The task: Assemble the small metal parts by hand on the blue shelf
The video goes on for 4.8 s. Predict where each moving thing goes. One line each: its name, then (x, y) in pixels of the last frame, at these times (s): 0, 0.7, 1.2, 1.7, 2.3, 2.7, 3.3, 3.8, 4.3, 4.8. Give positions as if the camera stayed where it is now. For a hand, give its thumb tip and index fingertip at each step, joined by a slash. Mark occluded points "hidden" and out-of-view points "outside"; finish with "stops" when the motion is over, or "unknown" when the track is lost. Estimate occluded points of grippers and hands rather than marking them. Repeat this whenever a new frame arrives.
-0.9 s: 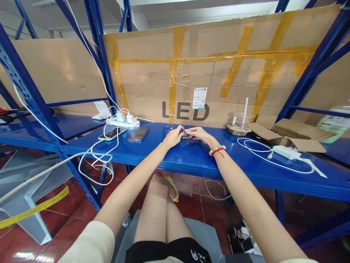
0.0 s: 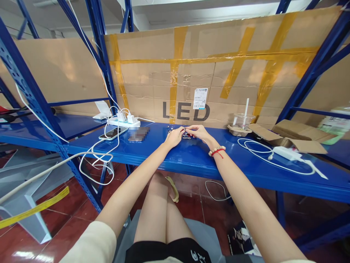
right hand: (185, 130)/(184, 129) (184, 132)/(185, 133) (182, 132)/(187, 136) (185, 129)/(185, 130) (185, 131)/(184, 131) (185, 130)/(185, 131) (185, 132)/(186, 135) stops

